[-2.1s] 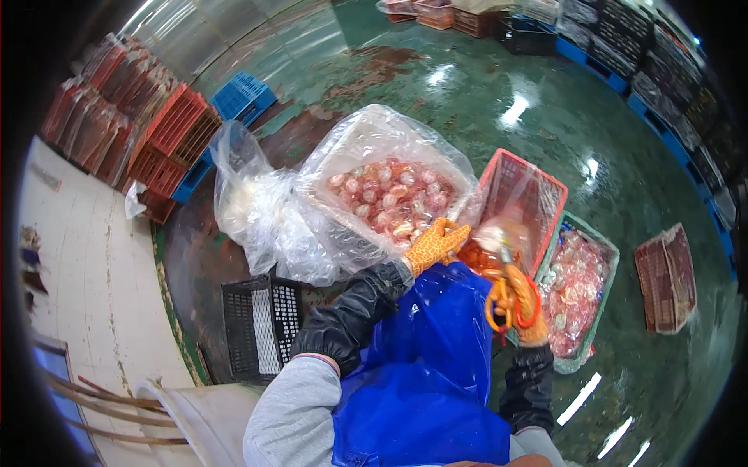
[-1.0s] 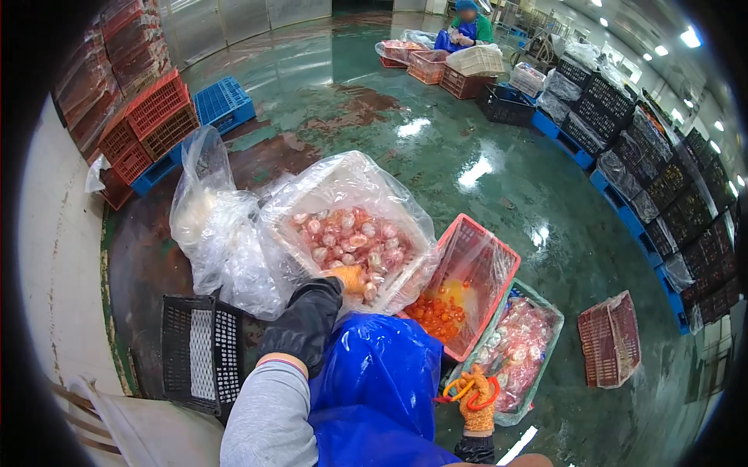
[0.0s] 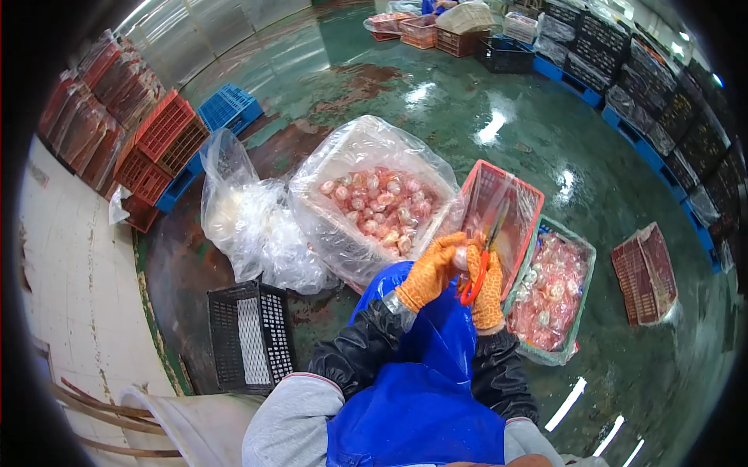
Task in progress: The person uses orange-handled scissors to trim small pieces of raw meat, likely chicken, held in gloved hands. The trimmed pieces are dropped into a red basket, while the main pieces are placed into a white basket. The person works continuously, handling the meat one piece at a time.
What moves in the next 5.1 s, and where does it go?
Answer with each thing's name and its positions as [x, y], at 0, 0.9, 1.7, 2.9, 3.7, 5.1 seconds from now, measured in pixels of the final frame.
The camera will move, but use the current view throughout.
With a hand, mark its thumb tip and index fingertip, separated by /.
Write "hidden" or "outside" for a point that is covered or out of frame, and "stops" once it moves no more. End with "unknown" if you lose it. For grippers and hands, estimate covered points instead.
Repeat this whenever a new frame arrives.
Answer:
orange-handled scissors: [484, 257] [469, 283] [469, 277] [515, 324] [493, 268] [457, 284]
small clear food packet: [463, 255] [420, 222] [447, 229] hidden hidden hidden
small clear food packet: hidden hidden hidden hidden [425, 245] [440, 226]
left hand: [449, 249]/[461, 237] [397, 214]/[424, 230] [445, 233]/[450, 236] [388, 223]/[381, 217] [409, 232]/[416, 227] [437, 237]/[440, 231]
right hand: [474, 256]/[475, 241] [455, 288]/[467, 271] [462, 279]/[456, 275] [520, 315]/[513, 309] [482, 265]/[483, 255] [440, 283]/[446, 269]

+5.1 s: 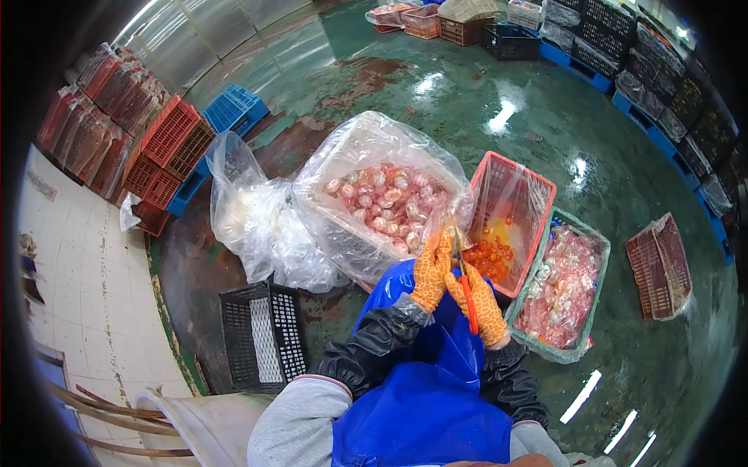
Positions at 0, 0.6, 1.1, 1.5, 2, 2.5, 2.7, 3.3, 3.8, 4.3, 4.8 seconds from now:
orange-handled scissors: [465, 284] [486, 282] [483, 266] [478, 267] [475, 266] [480, 262] [500, 280] [523, 316] [508, 295] [453, 252] [485, 265]
small clear food packet: [446, 224] [453, 228] [456, 214] [458, 216] [461, 223] [466, 219] [486, 214] hidden hidden hidden hidden
small clear food packet: hidden hidden hidden hidden hidden hidden hidden hidden [384, 196] [434, 222] [468, 261]
left hand: [443, 236]/[447, 229] [453, 228]/[461, 230] [464, 222]/[466, 219] [464, 227]/[464, 228] [469, 233]/[461, 229] [477, 227]/[476, 232] [487, 233]/[490, 232] [389, 231]/[384, 222] [378, 189]/[391, 187] [417, 213]/[432, 206] [459, 252]/[466, 261]
right hand: [448, 283]/[454, 268] [496, 270]/[467, 278] [501, 244]/[463, 260] [483, 247]/[462, 264] [466, 270]/[482, 267] [476, 264]/[489, 254] [491, 262]/[487, 256] [519, 306]/[517, 296] [499, 283]/[503, 269] [453, 261]/[467, 235] [478, 258]/[483, 240]

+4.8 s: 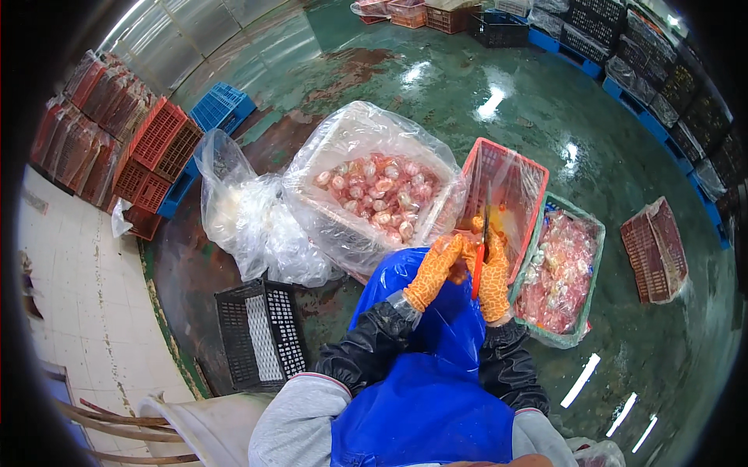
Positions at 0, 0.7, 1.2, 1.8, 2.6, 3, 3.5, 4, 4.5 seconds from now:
orange-handled scissors: [480, 251] [463, 276] [474, 263] [481, 268] [515, 281] [511, 306] [512, 293] [481, 253] [482, 266]
small clear food packet: [463, 248] [439, 223] [452, 213] [455, 215] [515, 227] hidden hidden hidden hidden
left hand: [453, 239]/[461, 248] [431, 225]/[430, 220] [447, 220]/[447, 219] [447, 213]/[451, 217] [402, 185]/[390, 186] [408, 204]/[405, 191] [400, 197]/[398, 197] [450, 254]/[457, 241] [460, 252]/[455, 254]
right hand: [473, 244]/[477, 226] [444, 277]/[455, 257] [463, 264]/[459, 261] [486, 250]/[458, 263] [521, 259]/[502, 257] [513, 293]/[507, 288] [511, 276]/[505, 270] [470, 252]/[467, 241] [465, 265]/[472, 255]

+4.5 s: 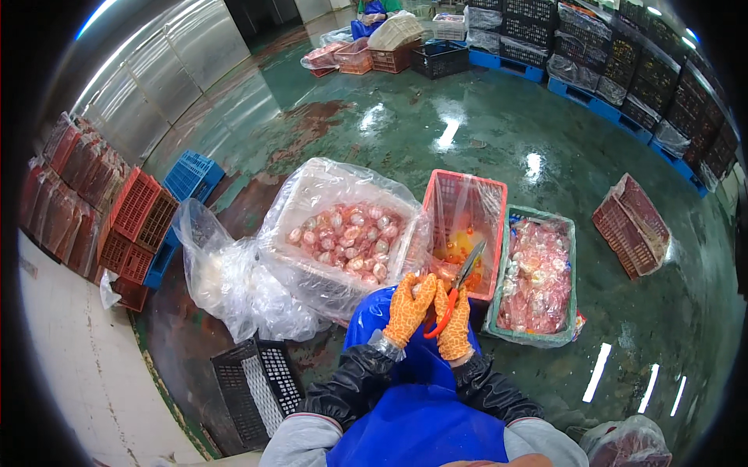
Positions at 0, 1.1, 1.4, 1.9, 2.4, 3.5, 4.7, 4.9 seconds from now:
orange-handled scissors: [455, 290] [436, 306] [439, 305] [449, 298] [448, 282] [495, 316] [491, 309] [492, 306]
small clear food packet: [430, 284] [409, 252] [412, 254] [417, 256] [423, 239] hidden hidden hidden
left hand: [430, 281]/[427, 284] [399, 260]/[410, 271] [409, 265]/[414, 268] [410, 251]/[423, 268] [428, 244]/[417, 246] [384, 269]/[373, 266] [405, 286]/[398, 281] [391, 264]/[389, 262]
right hand: [438, 292]/[443, 282] [420, 310]/[428, 294] [423, 305]/[424, 298] [452, 285]/[431, 301] [456, 258]/[424, 280] [494, 306]/[490, 300] [489, 297]/[483, 291] [487, 294]/[486, 286]

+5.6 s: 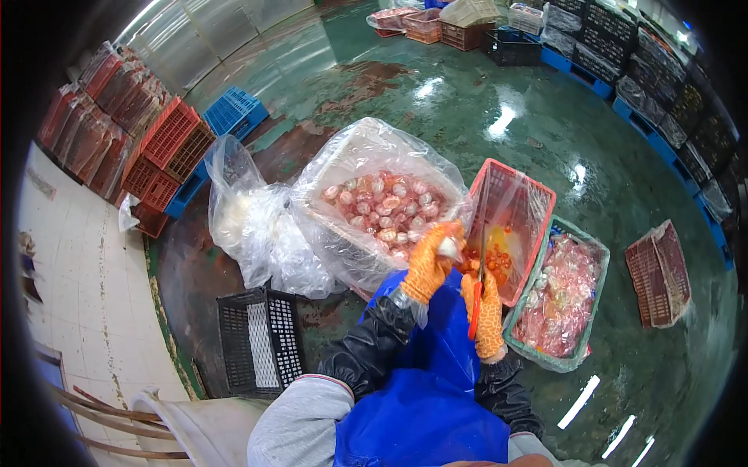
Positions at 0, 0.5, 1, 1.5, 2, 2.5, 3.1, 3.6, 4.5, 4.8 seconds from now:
orange-handled scissors: [478, 286] [486, 273] [465, 294] [475, 282] [474, 283] [519, 306] [528, 328] stops
small clear food packet: [449, 245] [457, 262] [443, 232] [453, 236] [459, 227] [525, 245] hidden hidden hidden hidden
left hand: [442, 230]/[455, 228] [455, 254]/[457, 275] [438, 231]/[446, 251] [447, 232]/[457, 253] [463, 233]/[448, 235] [431, 238]/[421, 235] [386, 193]/[386, 170] [338, 149]/[334, 147] [273, 243]/[265, 239] [311, 240]/[296, 240]
right hand: [469, 281]/[477, 266] [471, 276]/[480, 257] [448, 292]/[459, 275] [467, 285]/[460, 285] [478, 257]/[457, 272] [518, 291]/[508, 287] [528, 323]/[527, 314] [532, 316]/[530, 310] [532, 310]/[527, 304] [527, 313]/[523, 305]

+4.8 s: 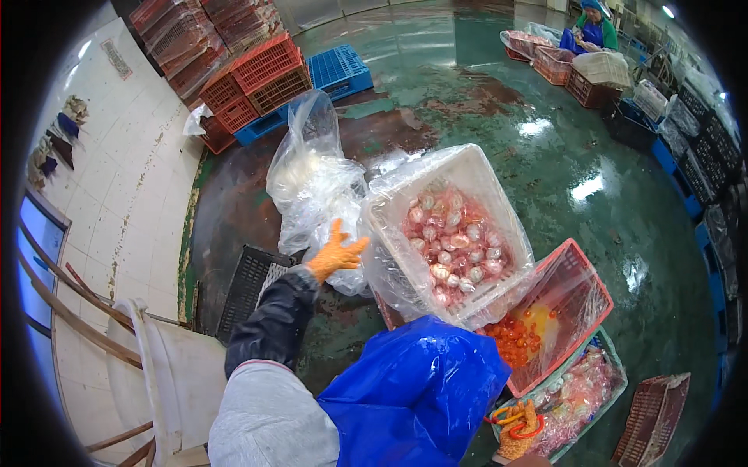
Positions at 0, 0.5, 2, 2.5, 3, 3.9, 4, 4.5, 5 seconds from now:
orange-handled scissors: [521, 419] [517, 437] [529, 427] [530, 417] [517, 417] [514, 354] [520, 361] [515, 361] [508, 357]
small clear food packet: hidden hidden hidden hidden [451, 263] [493, 351] [491, 327] [499, 345] [495, 338]
left hand: [363, 243]/[348, 232] [290, 264]/[290, 270] [470, 219]/[467, 212] [460, 291]/[463, 276] [432, 238]/[462, 248] [493, 335]/[507, 340] [480, 313]/[492, 317] [490, 325]/[501, 326] [497, 342]/[497, 348]
right hand: [526, 411]/[528, 400] [524, 432]/[526, 423] [533, 418]/[536, 411] [536, 410]/[537, 402] [533, 407]/[530, 395] [510, 361]/[534, 345] [514, 362]/[544, 349] [509, 354]/[523, 337] [516, 353]/[514, 337]

